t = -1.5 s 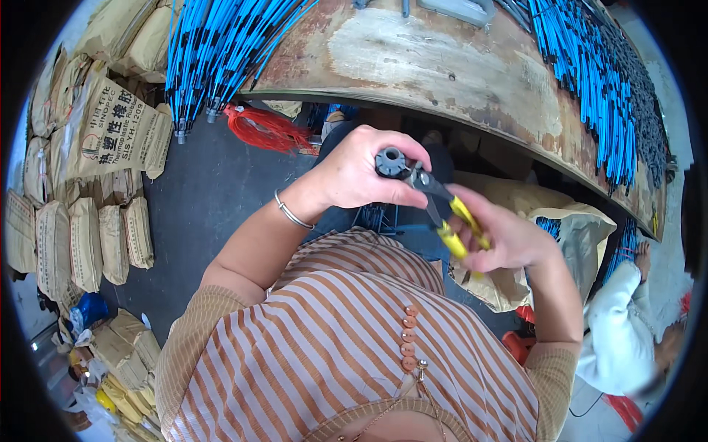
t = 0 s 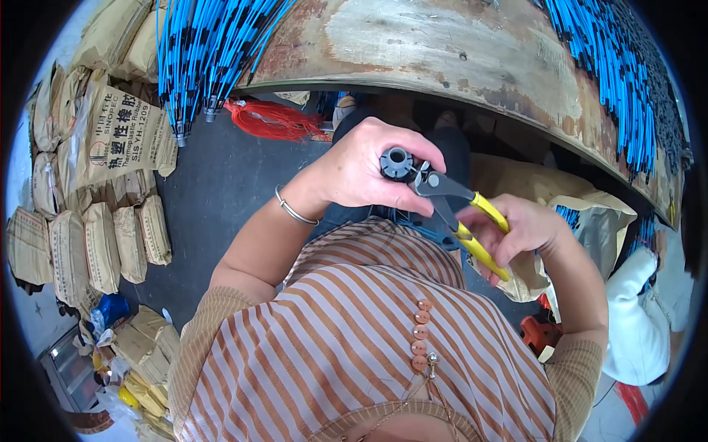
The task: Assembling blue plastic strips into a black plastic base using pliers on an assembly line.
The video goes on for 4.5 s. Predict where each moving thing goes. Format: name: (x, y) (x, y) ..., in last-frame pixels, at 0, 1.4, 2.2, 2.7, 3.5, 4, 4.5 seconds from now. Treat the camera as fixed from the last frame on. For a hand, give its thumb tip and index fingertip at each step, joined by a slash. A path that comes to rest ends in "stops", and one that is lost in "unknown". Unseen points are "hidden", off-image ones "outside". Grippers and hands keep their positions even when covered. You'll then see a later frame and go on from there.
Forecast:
yellow-handled pliers: (454, 207) (467, 173) (534, 149) (467, 156) (440, 221) (443, 222) (451, 229)
bundle of blue ribs with black tips: (396, 188) (394, 182) (393, 173) (387, 165) (389, 189) (389, 192) (394, 199)
left hand: (417, 213)/(438, 170) (424, 179)/(424, 156) (429, 173)/(433, 111) (409, 174)/(412, 125) (404, 227)/(421, 181) (407, 227)/(426, 186) (410, 230)/(429, 192)
right hand: (497, 270)/(455, 234) (497, 207)/(495, 205) (474, 199)/(473, 166) (502, 163)/(478, 140) (478, 281)/(434, 243) (484, 286)/(442, 248) (495, 295)/(456, 250)

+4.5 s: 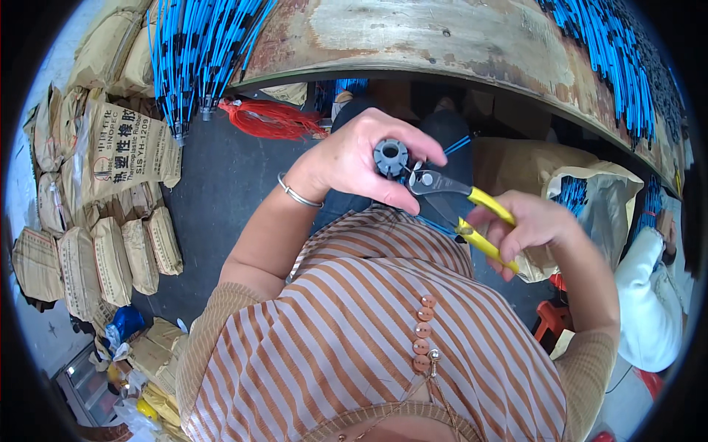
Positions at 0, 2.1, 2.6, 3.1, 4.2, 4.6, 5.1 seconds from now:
yellow-handled pliers: (456, 204) (469, 177) (441, 158) (492, 40) (501, 57) stops
bundle of blue ribs with black tips: (394, 172) (385, 167) (379, 144) (383, 140) (441, 156) (456, 193) (419, 203)
left hand: (412, 203)/(428, 163) (406, 179)/(414, 147) (404, 143)/(410, 101) (357, 123)/(376, 56) (255, 77)/(291, 56) (382, 97)/(427, 119) (386, 155)/(392, 153)
right hand: (507, 270)/(463, 228) (511, 215)/(502, 204) (465, 208)/(469, 198) (508, 72)/(523, 48) (470, 238)/(545, 123) (470, 217)/(490, 198) (424, 212)/(431, 182)

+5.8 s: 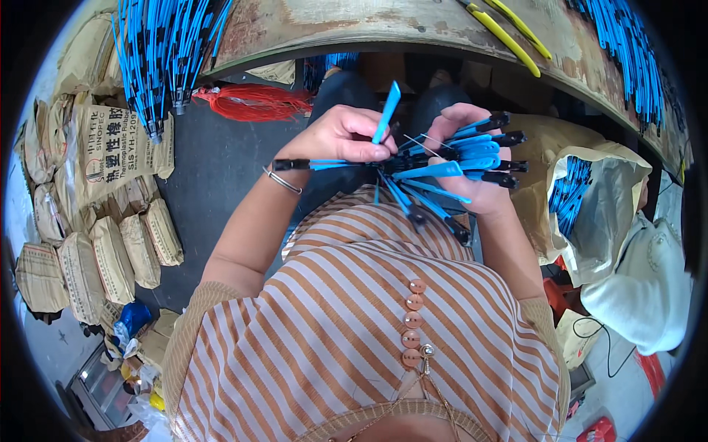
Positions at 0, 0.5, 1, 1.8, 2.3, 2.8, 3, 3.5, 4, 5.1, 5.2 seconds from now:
bundle of blue ribs with black tips: (423, 168) (413, 159) (416, 155) (389, 150) (375, 161) (381, 130) (383, 128) (390, 125) (393, 149) (380, 159) (384, 147)
left hand: (385, 169)/(391, 157) (392, 150)/(398, 142) (395, 151)/(402, 142) (379, 173)/(384, 140) (364, 166)/(373, 140) (366, 133)/(367, 99) (357, 108)/(361, 85) (387, 123)/(393, 105) (385, 157)/(384, 144) (352, 178)/(371, 126) (324, 62)/(335, 29)
right hand: (430, 165)/(443, 111) (422, 137)/(445, 102) (416, 130)/(440, 102) (443, 192)/(446, 89) (388, 185)/(381, 152) (395, 134)/(394, 130) (393, 146)/(398, 128) (417, 162)/(407, 98) (410, 172)/(405, 148) (384, 170)/(389, 153) (389, 166)/(398, 151)

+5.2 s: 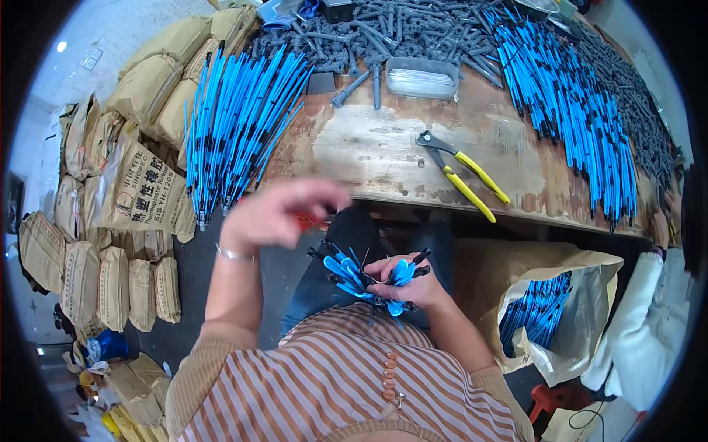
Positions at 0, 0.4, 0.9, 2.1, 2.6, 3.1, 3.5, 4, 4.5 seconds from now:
bundle of blue ribs with black tips: (370, 280) (370, 281) (355, 300) (355, 302) (368, 286) (368, 298) (372, 307) (381, 313) (382, 317)
gray notched plastic hub tube: (351, 90) (334, 85) (332, 279) (340, 298) (354, 284) (351, 297) (360, 301) (369, 306) (374, 306)
left hand: (329, 228)/(341, 197) (318, 115)/(313, 102) (341, 276)/(349, 257) (335, 296)/(362, 278) (349, 305)/(363, 263) (353, 312)/(358, 282) (366, 308)/(371, 287) (369, 310)/(377, 293) (372, 314)/(380, 295)
right hand: (371, 294)/(379, 284) (369, 291)/(367, 273) (356, 312)/(368, 299) (355, 303)/(371, 284) (362, 291)/(379, 279) (360, 305)/(378, 290) (386, 316)/(390, 294) (402, 295)/(392, 300) (387, 318)/(391, 298)

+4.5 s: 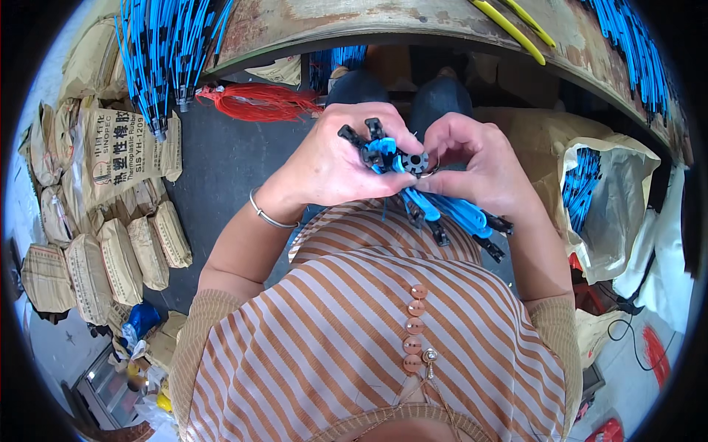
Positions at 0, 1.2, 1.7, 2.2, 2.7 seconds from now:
gray notched plastic hub tube: (415, 161) (409, 158) (409, 161) (408, 172) (403, 175)
left hand: (403, 183)/(413, 152) (397, 179)/(411, 146) (402, 175)/(421, 132) (395, 197)/(418, 150) (399, 168)/(438, 111)
right hand: (424, 188)/(427, 158) (416, 180)/(423, 142) (416, 198)/(414, 143) (427, 200)/(397, 156) (409, 195)/(376, 134)

